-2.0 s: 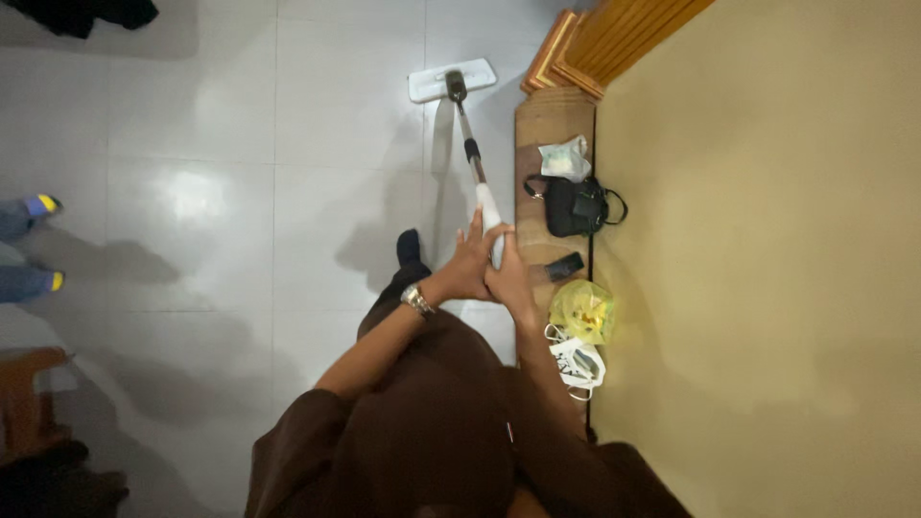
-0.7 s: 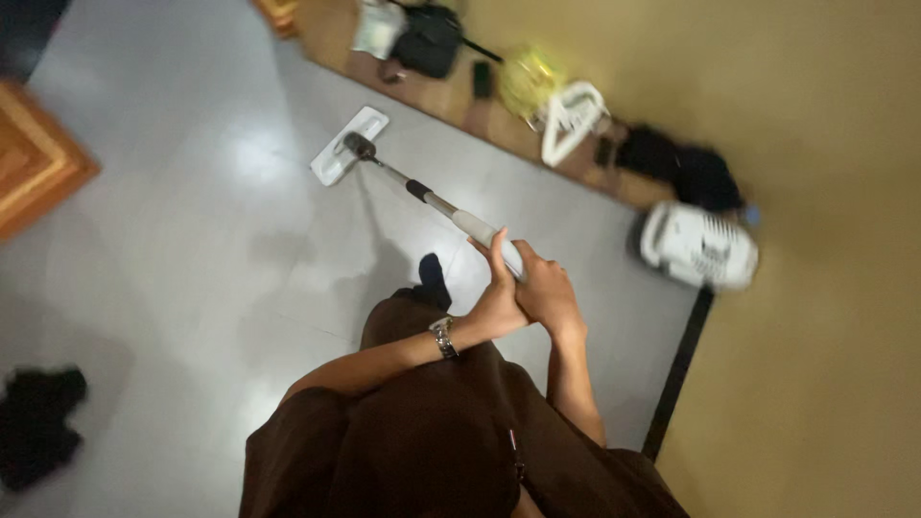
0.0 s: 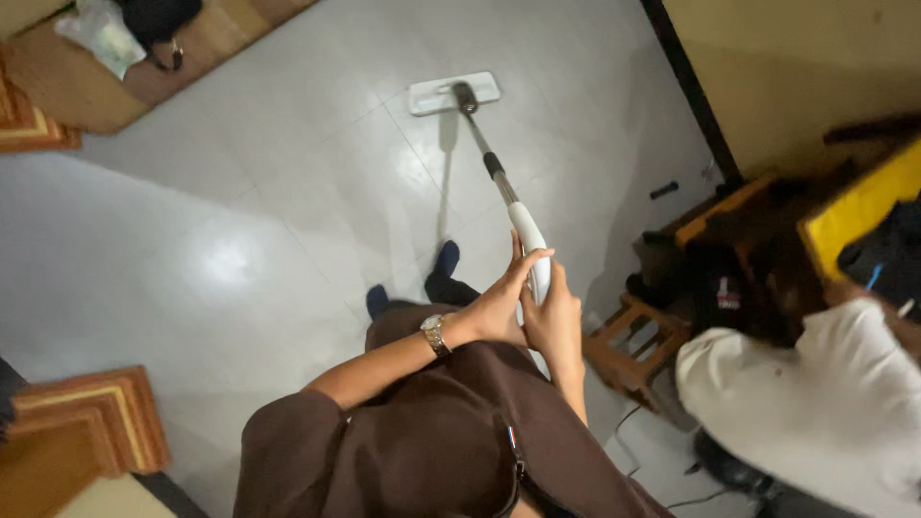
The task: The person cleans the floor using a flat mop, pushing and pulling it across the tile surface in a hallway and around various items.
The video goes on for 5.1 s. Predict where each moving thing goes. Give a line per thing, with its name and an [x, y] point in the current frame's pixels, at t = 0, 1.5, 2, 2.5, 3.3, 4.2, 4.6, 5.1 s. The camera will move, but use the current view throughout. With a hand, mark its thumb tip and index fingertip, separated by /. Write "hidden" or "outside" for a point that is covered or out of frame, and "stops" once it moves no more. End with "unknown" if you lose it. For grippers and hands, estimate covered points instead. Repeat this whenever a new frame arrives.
white flat mop with metal pole: [492, 164] outside outside outside outside outside outside outside
left hand: [548, 343]/[550, 248] [612, 17]/outside outside [544, 31]/outside outside outside [689, 104]/[771, 26] outside
right hand: [524, 281]/[545, 261] [599, 4]/outside outside [542, 1]/outside outside outside [691, 74]/[692, 73] outside

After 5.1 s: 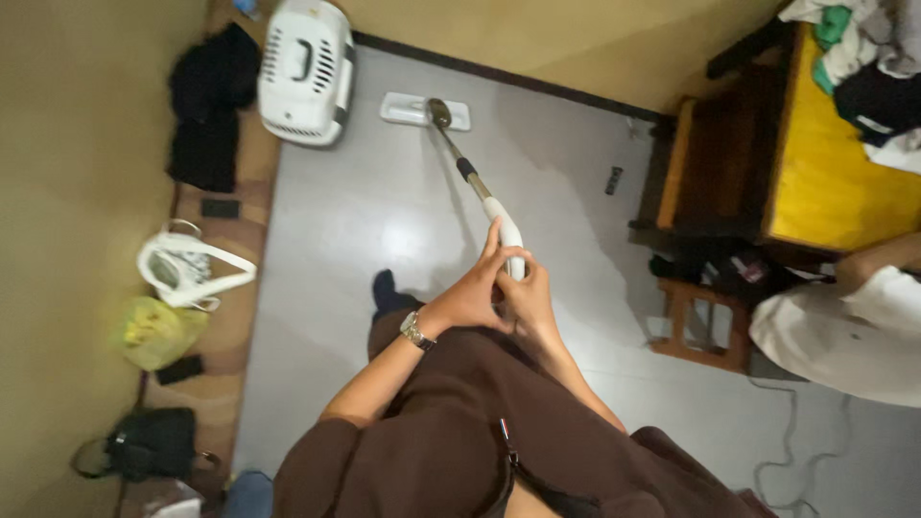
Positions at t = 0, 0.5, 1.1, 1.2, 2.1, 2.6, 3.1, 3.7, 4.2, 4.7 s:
white flat mop with metal pole: [466, 168] [375, 152] [379, 278] [377, 285] [366, 120] [372, 147] [381, 273] [387, 227] [375, 114] [386, 132]
left hand: [514, 330]/[530, 250] [391, 309]/[399, 222] [413, 463]/[429, 378] [411, 467]/[424, 386] [393, 288]/[415, 209] [398, 313]/[419, 241] [421, 453]/[447, 382] [419, 407]/[448, 342] [417, 290]/[437, 210] [430, 299]/[445, 222]
right hand: [497, 272]/[495, 268] [383, 250]/[387, 240] [402, 386]/[410, 365] [395, 397]/[402, 378] [389, 231]/[392, 218] [395, 259]/[397, 251] [403, 400]/[420, 341] [415, 354]/[436, 303] [398, 230]/[422, 183] [411, 243]/[429, 197]

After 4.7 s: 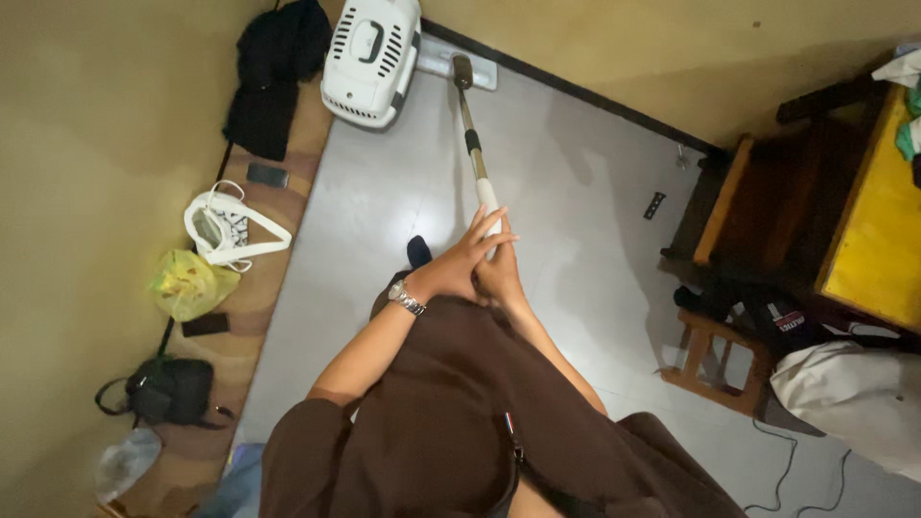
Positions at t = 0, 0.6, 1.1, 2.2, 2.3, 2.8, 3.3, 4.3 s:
white flat mop with metal pole: [472, 141] [504, 279] [489, 251] [454, 125] [459, 132] [482, 231] [485, 255] [455, 131]
left hand: [490, 310]/[519, 238] [540, 450]/[573, 390] [521, 427]/[551, 364] [468, 291]/[496, 223] [476, 301]/[503, 231] [507, 403]/[537, 338] [512, 433]/[540, 372] [476, 297]/[502, 226]
right hand: [476, 251]/[499, 208] [523, 391]/[541, 340] [503, 369]/[526, 319] [453, 235]/[477, 187] [461, 246]/[487, 203] [495, 343]/[517, 299] [497, 378]/[520, 332] [465, 247]/[488, 198]

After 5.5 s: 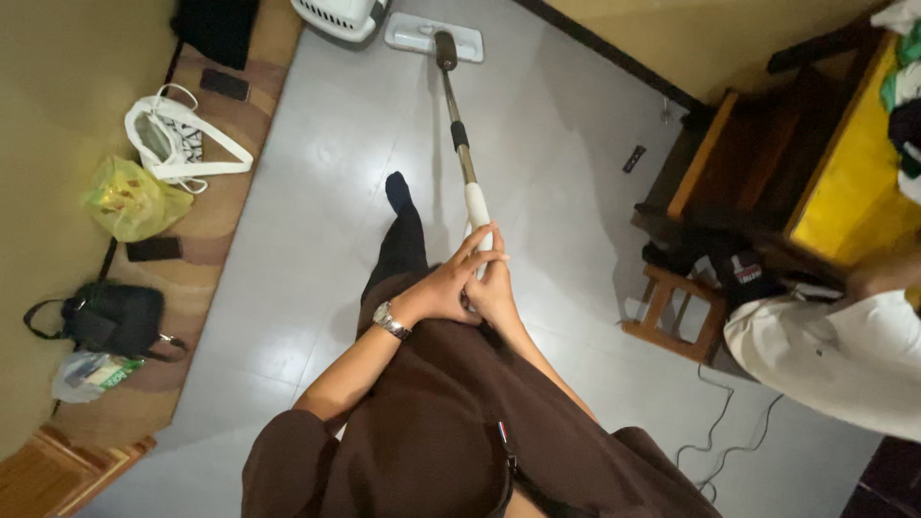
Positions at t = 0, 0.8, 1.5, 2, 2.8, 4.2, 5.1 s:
white flat mop with metal pole: [459, 135] outside [466, 68] [455, 174] [462, 50] [460, 318] [375, 236]
left hand: [485, 321]/[506, 254] [473, 179]/[507, 97] [485, 246]/[518, 177] [481, 347]/[507, 286] [468, 239]/[503, 166] [590, 418]/[569, 367] [518, 299]/[477, 242]
right hand: [464, 267]/[492, 222] [462, 131]/[487, 77] [473, 197]/[500, 148] [465, 292]/[480, 246] [458, 184]/[485, 135] [544, 385]/[530, 323] [463, 275]/[437, 222]

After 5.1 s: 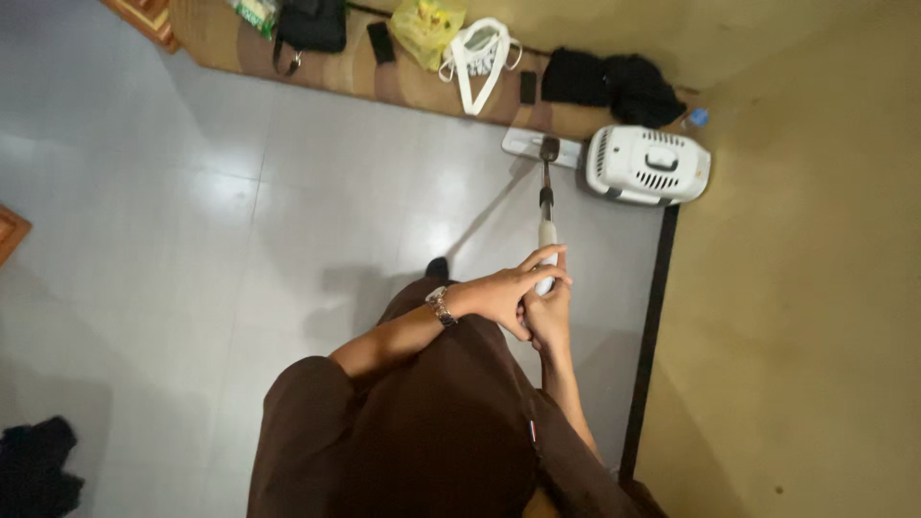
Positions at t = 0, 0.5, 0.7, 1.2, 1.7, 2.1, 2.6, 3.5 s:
white flat mop with metal pole: [545, 197] [574, 207] [597, 238] [618, 277] [581, 251] [507, 225] [478, 341] [468, 255]
left hand: [520, 337]/[565, 282] [576, 341]/[614, 277] [642, 377]/[661, 307] [708, 407]/[707, 334] [642, 390]/[651, 317] [515, 382]/[549, 314] [376, 513]/[446, 491] [309, 318]/[384, 329]
right hand: [524, 282]/[558, 249] [563, 279]/[566, 261] [613, 315]/[609, 302] [664, 352]/[656, 305] [602, 328]/[599, 296] [508, 323]/[531, 279] [413, 459]/[463, 444] [364, 296]/[410, 313]

